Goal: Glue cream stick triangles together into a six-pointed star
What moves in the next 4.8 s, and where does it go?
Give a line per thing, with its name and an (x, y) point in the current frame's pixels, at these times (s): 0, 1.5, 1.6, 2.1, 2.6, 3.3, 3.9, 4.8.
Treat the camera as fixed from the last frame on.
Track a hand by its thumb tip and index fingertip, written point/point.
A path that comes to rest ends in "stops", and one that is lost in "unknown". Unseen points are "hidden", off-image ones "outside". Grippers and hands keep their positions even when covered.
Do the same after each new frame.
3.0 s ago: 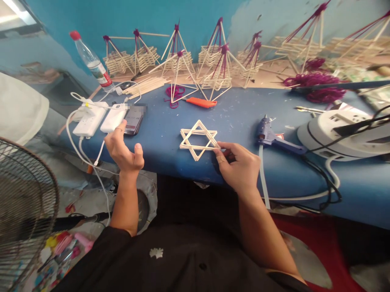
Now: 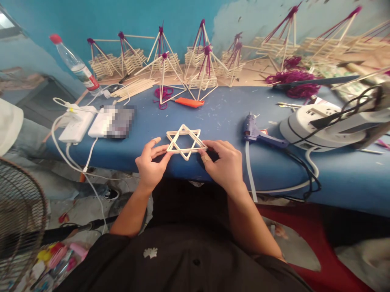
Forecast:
cream stick six-pointed star: (185, 142) (184, 143) (184, 142) (187, 140) (192, 141) (178, 134) (188, 140) (181, 142)
left hand: (173, 151)/(160, 140) (173, 152)/(162, 143) (172, 152)/(162, 145) (175, 156)/(165, 145) (178, 160)/(166, 149) (166, 154)/(154, 144) (176, 161)/(161, 150) (166, 160)/(155, 150)
right hand: (201, 149)/(201, 145) (202, 150)/(200, 146) (201, 150)/(199, 146) (205, 144)/(203, 143) (186, 155)/(181, 149) (239, 146)/(244, 142) (183, 146)/(184, 143) (223, 134)/(221, 138)

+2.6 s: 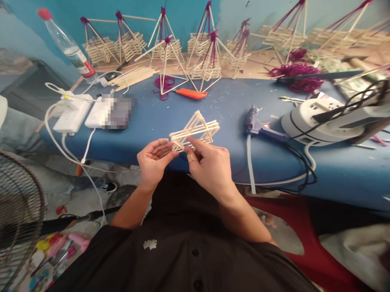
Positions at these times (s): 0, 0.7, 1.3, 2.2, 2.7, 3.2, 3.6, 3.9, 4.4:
cream stick six-pointed star: (194, 133) (181, 126) (192, 131) (184, 134) (183, 134) (183, 133) (185, 134) (186, 138) (185, 140)
left hand: (180, 152)/(167, 141) (168, 145)/(155, 136) (179, 152)/(163, 141) (168, 151)/(157, 142) (169, 154)/(154, 143) (172, 157)/(156, 146) stops
right hand: (188, 147)/(183, 140) (247, 137)/(251, 132) (187, 137)/(187, 134) (229, 125)/(226, 129) (208, 132)/(209, 136) (206, 132)/(198, 128) (209, 131)/(206, 136) (211, 126)/(205, 122) (204, 128)/(199, 127)

